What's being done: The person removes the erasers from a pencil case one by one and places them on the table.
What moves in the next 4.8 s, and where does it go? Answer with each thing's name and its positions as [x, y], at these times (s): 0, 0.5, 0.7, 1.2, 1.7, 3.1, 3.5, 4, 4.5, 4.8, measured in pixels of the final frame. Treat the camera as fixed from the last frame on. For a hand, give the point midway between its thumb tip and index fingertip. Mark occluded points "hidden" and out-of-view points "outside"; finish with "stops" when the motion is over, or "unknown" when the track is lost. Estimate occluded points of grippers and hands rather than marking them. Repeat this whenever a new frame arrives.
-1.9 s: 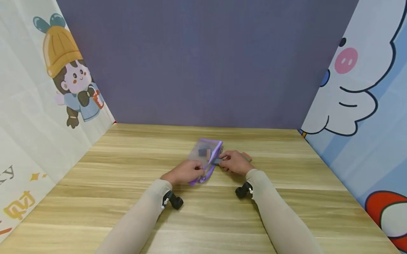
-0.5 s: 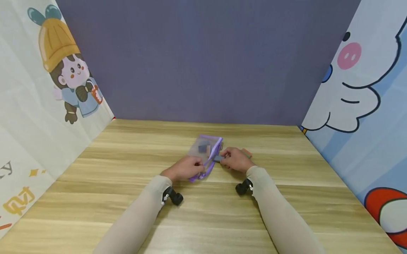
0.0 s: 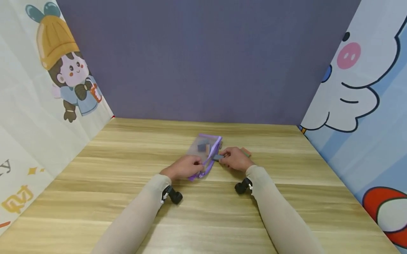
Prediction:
blue-gray eraser: [218, 157] [219, 156] [219, 156] [220, 155] [222, 153] [232, 148] [234, 148] [237, 149] [240, 150] [240, 152]
right hand: [222, 159] [223, 159] [222, 158] [223, 158] [225, 156] [237, 151] [239, 150] [241, 150] [244, 152] [245, 154]

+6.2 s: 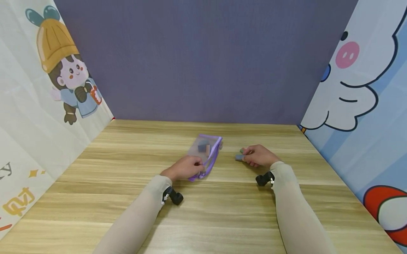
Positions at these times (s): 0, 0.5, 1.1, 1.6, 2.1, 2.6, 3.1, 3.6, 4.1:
right hand: [245, 158] [247, 158] [249, 157] [250, 156] [250, 154] [249, 151] [244, 151] [242, 151] [235, 153]

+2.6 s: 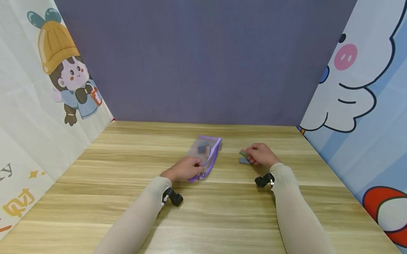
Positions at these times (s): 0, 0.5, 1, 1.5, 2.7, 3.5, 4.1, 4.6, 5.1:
right hand: [248, 152] [244, 152] [241, 152] [234, 154] [227, 156] [224, 158] [223, 157] [219, 155] [216, 154]

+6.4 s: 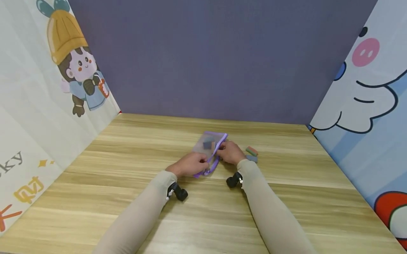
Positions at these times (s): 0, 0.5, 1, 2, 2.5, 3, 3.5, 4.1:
orange eraser: [213, 146] [213, 147] [217, 150] [218, 153] stops
right hand: [219, 154] [218, 154] [221, 155] [223, 153] [224, 156] stops

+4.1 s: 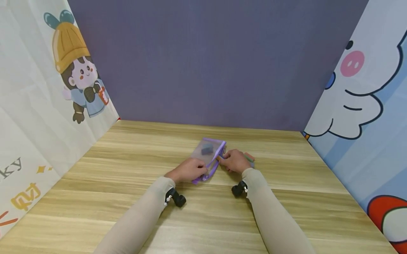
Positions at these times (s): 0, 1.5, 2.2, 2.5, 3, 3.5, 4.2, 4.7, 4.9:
orange eraser: [218, 158] [224, 153] [226, 152] [226, 152] [226, 152] [227, 153] [230, 155] [234, 155] [236, 156]
right hand: [223, 162] [229, 156] [231, 155] [232, 155] [232, 156] [233, 157] [236, 159] [240, 159] [242, 159]

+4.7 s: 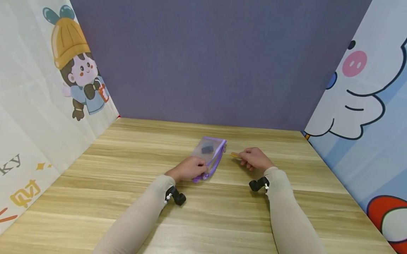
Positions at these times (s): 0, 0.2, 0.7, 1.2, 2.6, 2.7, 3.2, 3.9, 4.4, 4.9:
orange eraser: [235, 155] [237, 155] [240, 157] [240, 159] [243, 167] stops
right hand: [242, 159] [243, 158] [247, 159] [248, 160] [250, 169] [249, 170] [250, 169] [247, 158] [244, 154] [238, 154]

